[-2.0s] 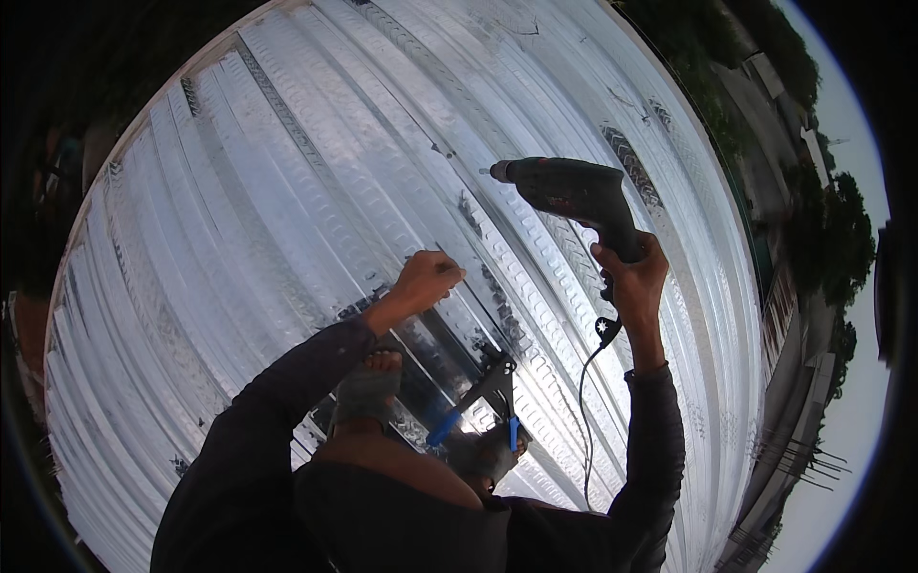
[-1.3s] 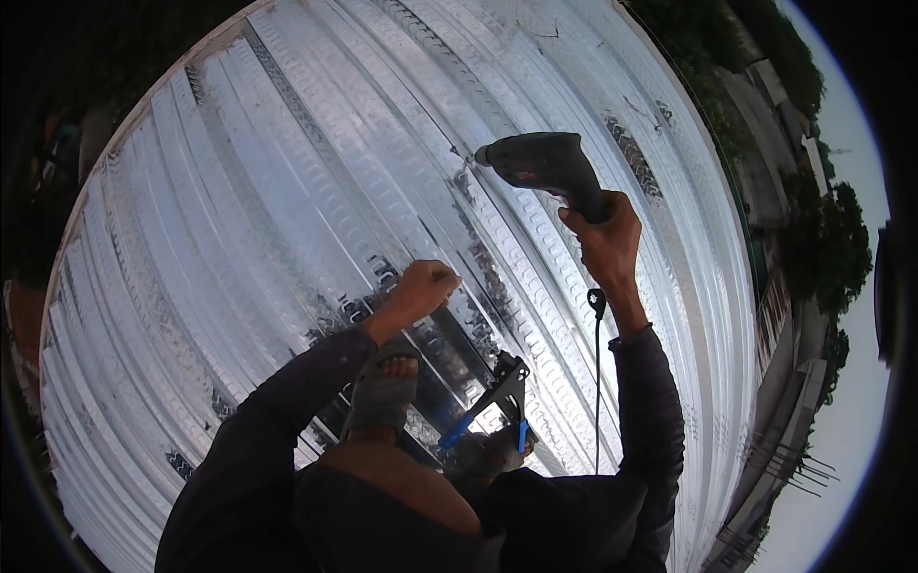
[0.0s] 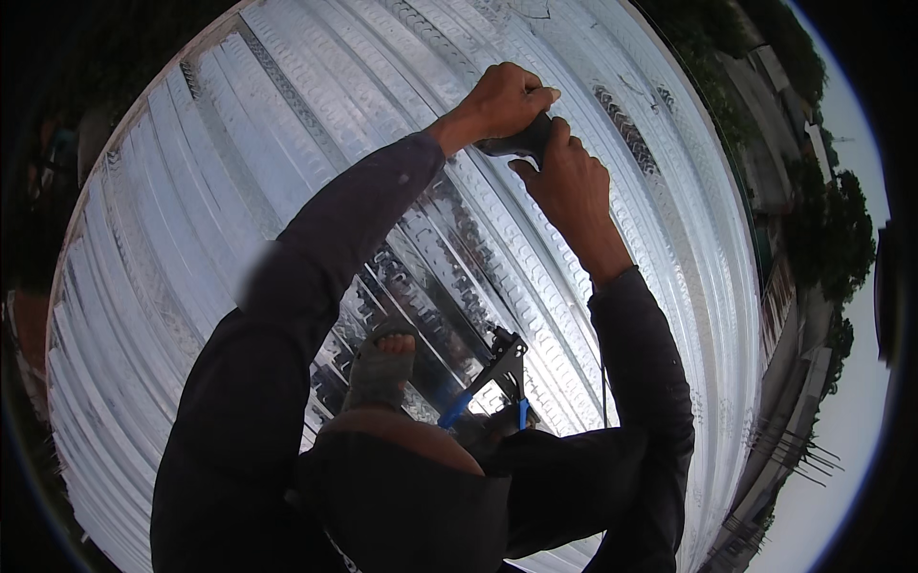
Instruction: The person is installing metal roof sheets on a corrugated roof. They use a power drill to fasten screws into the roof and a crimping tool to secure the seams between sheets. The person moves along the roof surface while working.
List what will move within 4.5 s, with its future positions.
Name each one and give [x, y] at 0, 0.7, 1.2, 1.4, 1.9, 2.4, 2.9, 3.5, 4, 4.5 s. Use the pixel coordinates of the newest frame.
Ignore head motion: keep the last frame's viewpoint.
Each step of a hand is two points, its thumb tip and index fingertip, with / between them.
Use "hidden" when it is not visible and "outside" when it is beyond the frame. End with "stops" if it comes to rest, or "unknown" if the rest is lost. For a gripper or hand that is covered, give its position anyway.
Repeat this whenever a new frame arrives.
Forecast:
black corded power drill: [522, 138] [524, 139] [541, 142] [566, 150] [659, 264] [672, 301] [645, 275] [528, 146] [522, 138] [457, 162]
left hand: [559, 95]/[536, 106] [551, 92]/[533, 104] [570, 95]/[545, 110] [565, 73]/[558, 87] [452, 144]/[446, 135] [450, 139]/[442, 131] [438, 107]/[437, 120] [445, 130]/[454, 122] [444, 142]/[461, 131] [437, 137]/[444, 132]
right hand: [523, 162]/[556, 125] [517, 165]/[532, 125] [530, 173]/[550, 134] [573, 194]/[594, 159] [664, 328]/[684, 289] [666, 363]/[685, 326] [639, 339]/[662, 295] [536, 194]/[564, 158] [531, 187]/[564, 155] [480, 209]/[488, 146]

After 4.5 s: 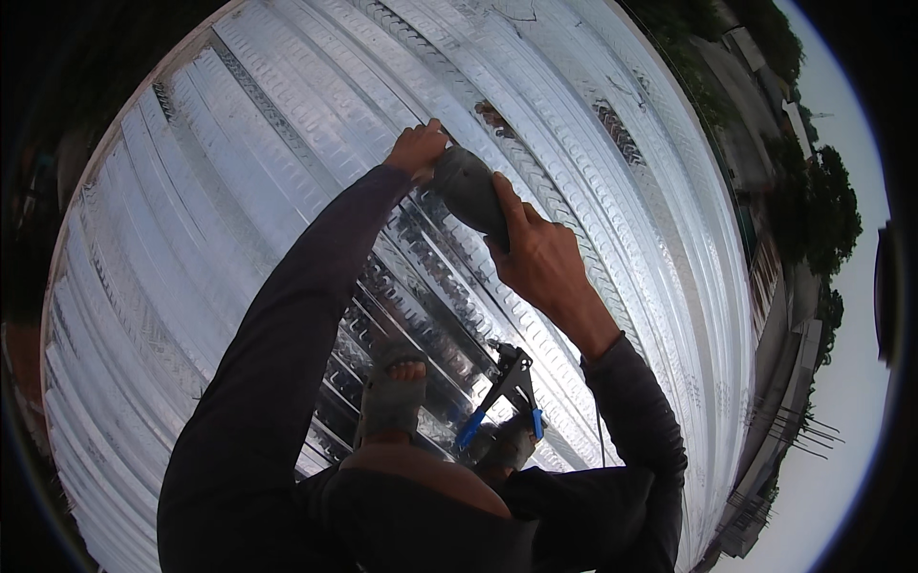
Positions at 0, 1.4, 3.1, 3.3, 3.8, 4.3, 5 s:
black corded power drill: [469, 192] [624, 237] [614, 328] [601, 332] stops
blue-handled rivet gun: [512, 378] [512, 378] [512, 378] [512, 378] [512, 378] [556, 313] [525, 296]
left hand: [434, 153]/[440, 147] [455, 179]/[454, 168] [350, 327]/[348, 322] [246, 418]/[246, 425] [296, 541]/[299, 544] [336, 548]/[341, 547] [343, 537]/[346, 543]
right hand: [492, 238]/[500, 174] [649, 284]/[650, 262] [615, 376]/[625, 376] [550, 382]/[554, 377] [556, 360]/[557, 355] [583, 295]/[581, 295] [563, 306]/[556, 300]

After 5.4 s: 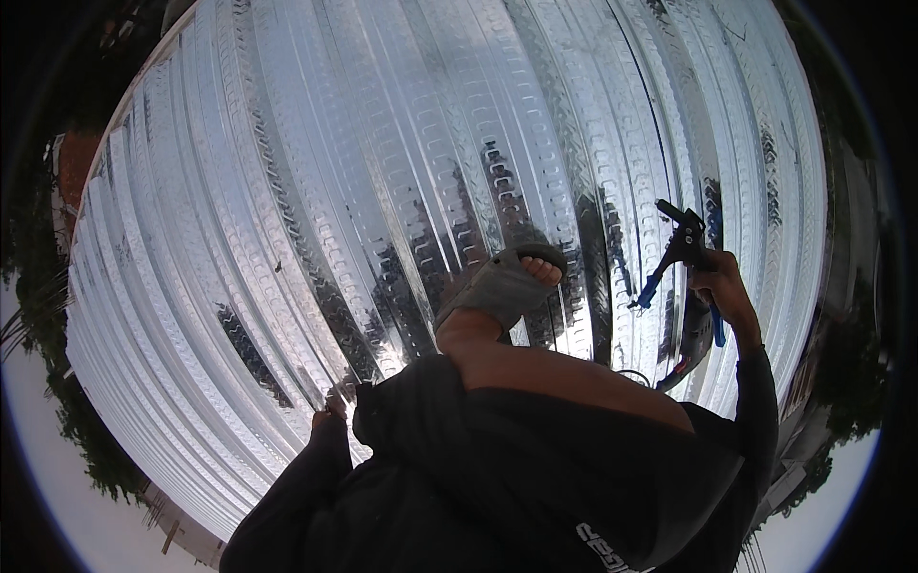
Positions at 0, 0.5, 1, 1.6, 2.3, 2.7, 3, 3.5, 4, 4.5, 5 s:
blue-handled rivet gun: [684, 249] [690, 256] [704, 271] [696, 254] [701, 255] [706, 234] [734, 200] [743, 189] [748, 173] [726, 140] [702, 138]
small metal rivet: hidden hidden hidden hidden hidden hidden [504, 76] [689, 108] [680, 111] [667, 98] hidden
left hand: [337, 396]/[335, 403] [328, 379]/[322, 386] [317, 391]/[315, 400] [341, 406]/[341, 404] [338, 402]/[340, 405] [261, 359]/[265, 359] [485, 74]/[500, 82] [676, 98]/[676, 106] [671, 102]/[668, 107] [660, 83]/[659, 90] [663, 116]/[668, 124]
right hand: [696, 282]/[689, 270] [697, 290]/[690, 278] [706, 286]/[698, 274] [717, 275]/[714, 271] [707, 280]/[703, 274] [689, 249]/[692, 237] [725, 227]/[718, 231] [738, 195]/[721, 214] [740, 188]/[723, 209] [721, 156]/[711, 182] [699, 145]/[703, 174]

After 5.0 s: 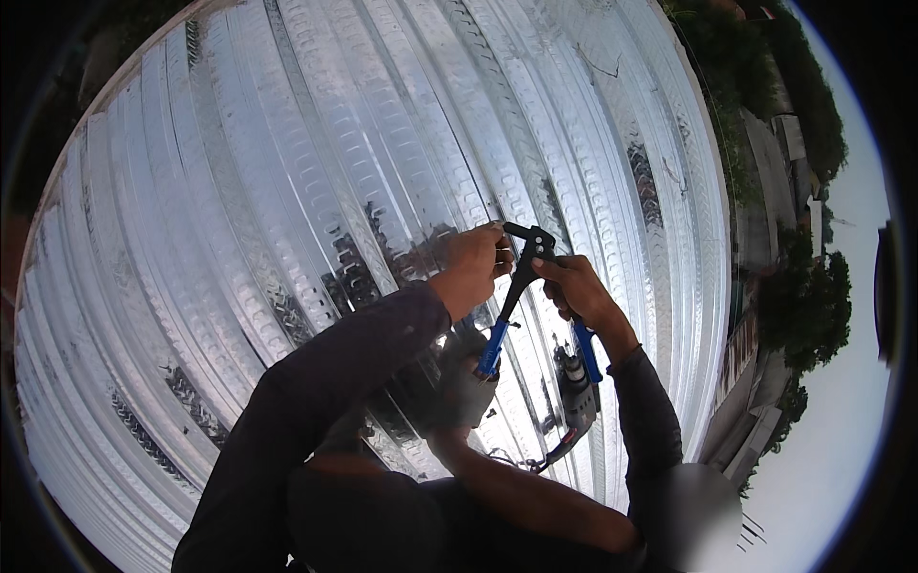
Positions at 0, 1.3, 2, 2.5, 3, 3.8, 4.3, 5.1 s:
blue-handled rivet gun: [534, 261] [531, 232] [513, 236] [510, 232] [521, 250] [517, 244] [523, 241] [529, 234]
left hand: [498, 225]/[505, 231] [510, 221]/[514, 213] [502, 252]/[525, 261] [522, 280]/[532, 279] [514, 276]/[538, 280] [507, 277]/[530, 278] [516, 272]/[537, 281] [535, 280]/[548, 291]
right hand: [537, 258]/[545, 288] [524, 231]/[539, 240] [506, 251]/[515, 255] [501, 245]/[511, 249] [511, 271]/[529, 265] [504, 261]/[526, 259] [503, 261]/[526, 258] [529, 266]/[545, 270]

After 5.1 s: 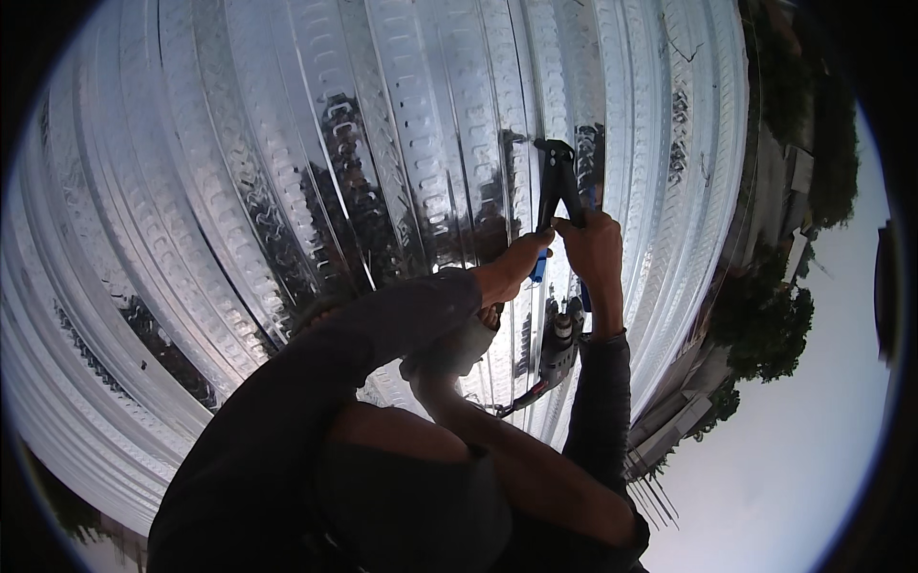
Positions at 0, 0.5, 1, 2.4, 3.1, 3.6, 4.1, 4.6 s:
black corded power drill: [556, 355] [556, 355] [556, 355] [556, 355] [556, 355] [556, 362] [559, 372] [550, 433]
blue-handled rivet gun: [558, 183] [601, 194] [399, 113] [486, 100] [491, 167] [506, 201] stops
left hand: [552, 233]/[559, 246] [537, 255]/[530, 245] [419, 196]/[413, 198] [438, 170]/[429, 168] [440, 180]/[433, 153] [509, 241]/[512, 225] [495, 309]/[496, 298] [481, 354]/[481, 354]
right hand: [557, 222]/[569, 228] [619, 216]/[604, 214] [552, 148]/[549, 145] [687, 279]/[690, 276] [534, 391]/[553, 390] [536, 374]/[532, 367] [547, 380]/[534, 376] [529, 440]/[522, 429]

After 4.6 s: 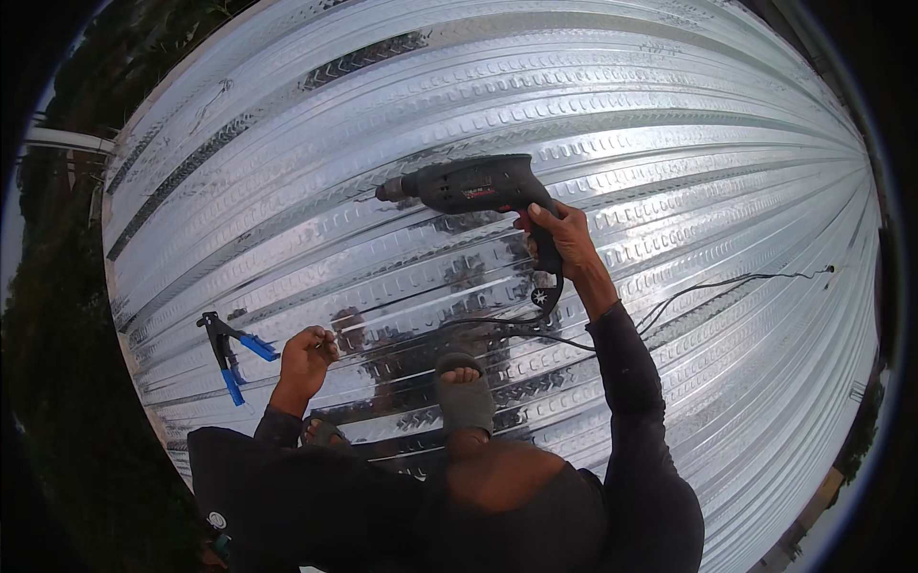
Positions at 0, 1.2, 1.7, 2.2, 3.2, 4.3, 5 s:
black corded power drill: [480, 186] [690, 255] [654, 233] [609, 176] [610, 175] stops
left hand: [316, 338]/[319, 336] [650, 190]/[668, 226] [630, 203]/[650, 243] [588, 169]/[620, 211] [584, 173]/[610, 209] [569, 167]/[603, 195] [563, 176]/[597, 205]
right hand: [531, 206]/[525, 210] [655, 344]/[688, 289] [649, 352]/[666, 318] [651, 280]/[663, 272] [673, 260]/[665, 228] [685, 234]/[678, 203] [676, 218]/[659, 186]

